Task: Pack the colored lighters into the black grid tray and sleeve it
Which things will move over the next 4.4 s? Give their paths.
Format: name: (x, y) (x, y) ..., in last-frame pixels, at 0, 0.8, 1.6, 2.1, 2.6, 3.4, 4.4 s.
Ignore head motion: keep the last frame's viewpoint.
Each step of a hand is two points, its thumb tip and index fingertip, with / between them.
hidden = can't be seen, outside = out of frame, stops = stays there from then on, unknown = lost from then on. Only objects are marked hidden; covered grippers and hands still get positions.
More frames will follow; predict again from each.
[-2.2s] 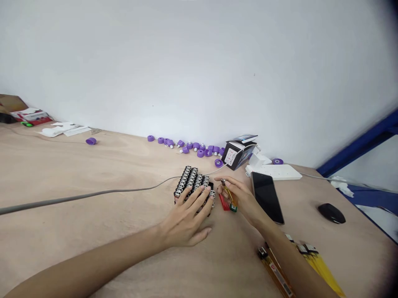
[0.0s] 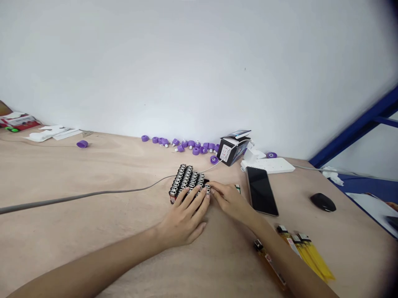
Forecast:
yellow lighter: (269, 262) (278, 252) (249, 282) (221, 251) (228, 252) (217, 243) (212, 243)
yellow lighter: hidden hidden (276, 252) (276, 252) (276, 252) (271, 245) (224, 243)
left hand: (206, 222)/(211, 196) (204, 269)/(214, 265) outside/(248, 270) (238, 270)/(233, 231) (232, 262)/(232, 226) (230, 264)/(223, 245) (233, 263)/(225, 238)
right hand: (212, 189)/(200, 186) (259, 236)/(255, 234) (239, 256)/(234, 264) (221, 237)/(219, 240) (226, 233)/(221, 237) (263, 239)/(269, 243) (228, 230)/(228, 239)

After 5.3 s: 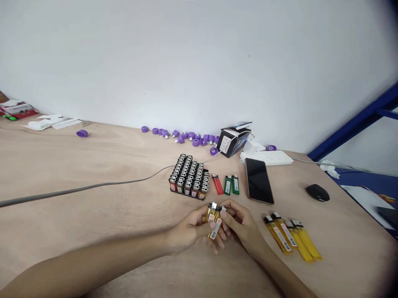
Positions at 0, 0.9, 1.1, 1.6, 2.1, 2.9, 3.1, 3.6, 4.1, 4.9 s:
yellow lighter: (211, 216) (213, 239) (214, 239) (214, 240) (211, 226) (211, 201) (231, 151) (210, 167) (207, 170) hidden
yellow lighter: (217, 225) (214, 172) (209, 170) (208, 171) (207, 174) hidden hidden hidden hidden hidden
left hand: (221, 224)/(225, 217) (232, 246)/(212, 249) (232, 248)/(213, 250) (231, 249)/(211, 251) (224, 233)/(218, 239) (222, 228)/(225, 225) (207, 207)/(215, 185) (201, 198)/(208, 178) stops
right hand: (219, 210)/(219, 214) (213, 159)/(219, 169) (208, 164)/(210, 172) (210, 169)/(208, 172) (219, 172)/(213, 175) (219, 191)/(217, 190) (239, 147)/(237, 148) (214, 166)/(212, 169) (211, 169)/(207, 172) (251, 170)/(242, 169)

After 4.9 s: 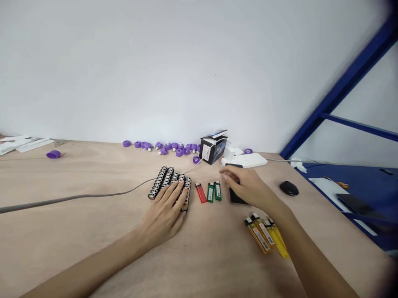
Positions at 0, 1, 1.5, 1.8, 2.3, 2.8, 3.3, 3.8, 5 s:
yellow lighter: (257, 235) (243, 234) (247, 222) (255, 227) (182, 245) (184, 237) (184, 223) (188, 221) (190, 220)
yellow lighter: (263, 231) (248, 233) (250, 222) (258, 227) (187, 245) (189, 241) (185, 230) (189, 228) (190, 228)
yellow lighter: (274, 236) hidden hidden (261, 225) (194, 224) (209, 208) (208, 197) (193, 177) (190, 178)
left hand: (183, 210)/(189, 188) (191, 247)/(202, 234) (192, 246)/(203, 234) (195, 251)/(205, 231) (194, 233)/(207, 227) (200, 239)/(201, 251) (179, 213)/(188, 215) stops
right hand: (226, 177)/(219, 176) (242, 229)/(242, 221) (244, 221)/(240, 207) (247, 219)/(249, 205) (193, 219)/(187, 220) (210, 197)/(201, 203) (211, 188)/(206, 192) (190, 170)/(190, 172) (196, 181)/(183, 182)

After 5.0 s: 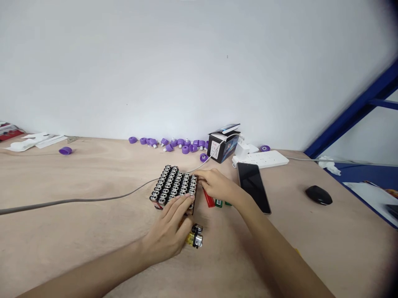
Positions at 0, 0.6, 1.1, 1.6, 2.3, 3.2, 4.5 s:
yellow lighter: (193, 232) (166, 225) (156, 235) (192, 264) (192, 261) (169, 218) (196, 175)
yellow lighter: (193, 240) (182, 226) (186, 209) (201, 169) (196, 175) (192, 178) hidden
left hand: (184, 222)/(191, 224) (189, 221)/(199, 228) (193, 247)/(204, 234) (212, 270)/(205, 285) (213, 266)/(204, 282) (191, 225)/(178, 237) (193, 221)/(196, 194)
right hand: (202, 182)/(187, 183) (189, 196)/(176, 188) (190, 190)/(184, 190) (204, 162)/(205, 158) (199, 174)/(192, 169) (176, 220)/(175, 222) (201, 172)/(195, 167)

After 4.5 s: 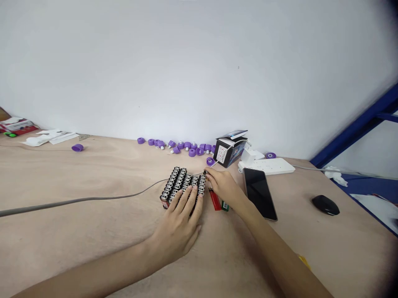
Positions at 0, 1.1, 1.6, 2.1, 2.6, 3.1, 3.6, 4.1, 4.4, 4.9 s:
black grid tray of lighters: (183, 190) (183, 190) (183, 190) (183, 194) (188, 214) (192, 268) (193, 257) stops
green lighter: (225, 204) (225, 204) (223, 193) hidden hidden hidden (207, 207) (193, 192) (190, 185) (184, 186)
green lighter: (234, 200) (234, 200) (233, 204) hidden hidden hidden (215, 212) (204, 188) (205, 190) (203, 192)
left hand: (201, 223)/(205, 196) (187, 186)/(181, 164) (197, 216)/(198, 183) (172, 170)/(180, 165) (173, 190)/(183, 178) (170, 266)/(177, 224) (186, 198)/(194, 203) (204, 205)/(206, 187) (200, 196)/(200, 187) (196, 199)/(191, 191)
right hand: (208, 175)/(202, 169) (222, 184)/(221, 179) (225, 192)/(221, 185) (222, 183)/(212, 177) (211, 200)/(205, 200) (218, 256)/(212, 232) (214, 195)/(211, 203) (206, 179)/(204, 183) (206, 182)/(204, 182) (203, 181)/(202, 193)

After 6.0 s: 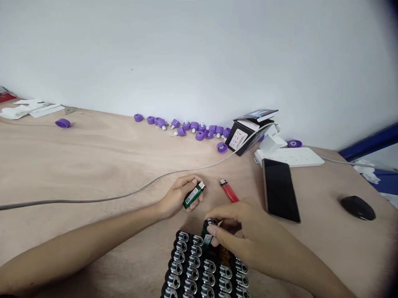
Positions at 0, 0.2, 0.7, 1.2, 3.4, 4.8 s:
green lighter: (193, 195) (193, 195) (194, 197) (197, 198) (200, 230) (199, 233)
green lighter: (208, 233) (207, 233) (211, 244) (211, 246) (212, 252) (211, 252)
left hand: (204, 180)/(202, 190) (204, 180)/(202, 191) (205, 181)/(201, 192) (209, 186)/(208, 196) (208, 243)/(228, 237) (199, 266)/(220, 248)
right hand: (212, 227)/(211, 245) (211, 225)/(219, 252) (214, 242)/(216, 259) (213, 248)/(216, 267) (224, 255)/(221, 265) (222, 249)/(219, 262)

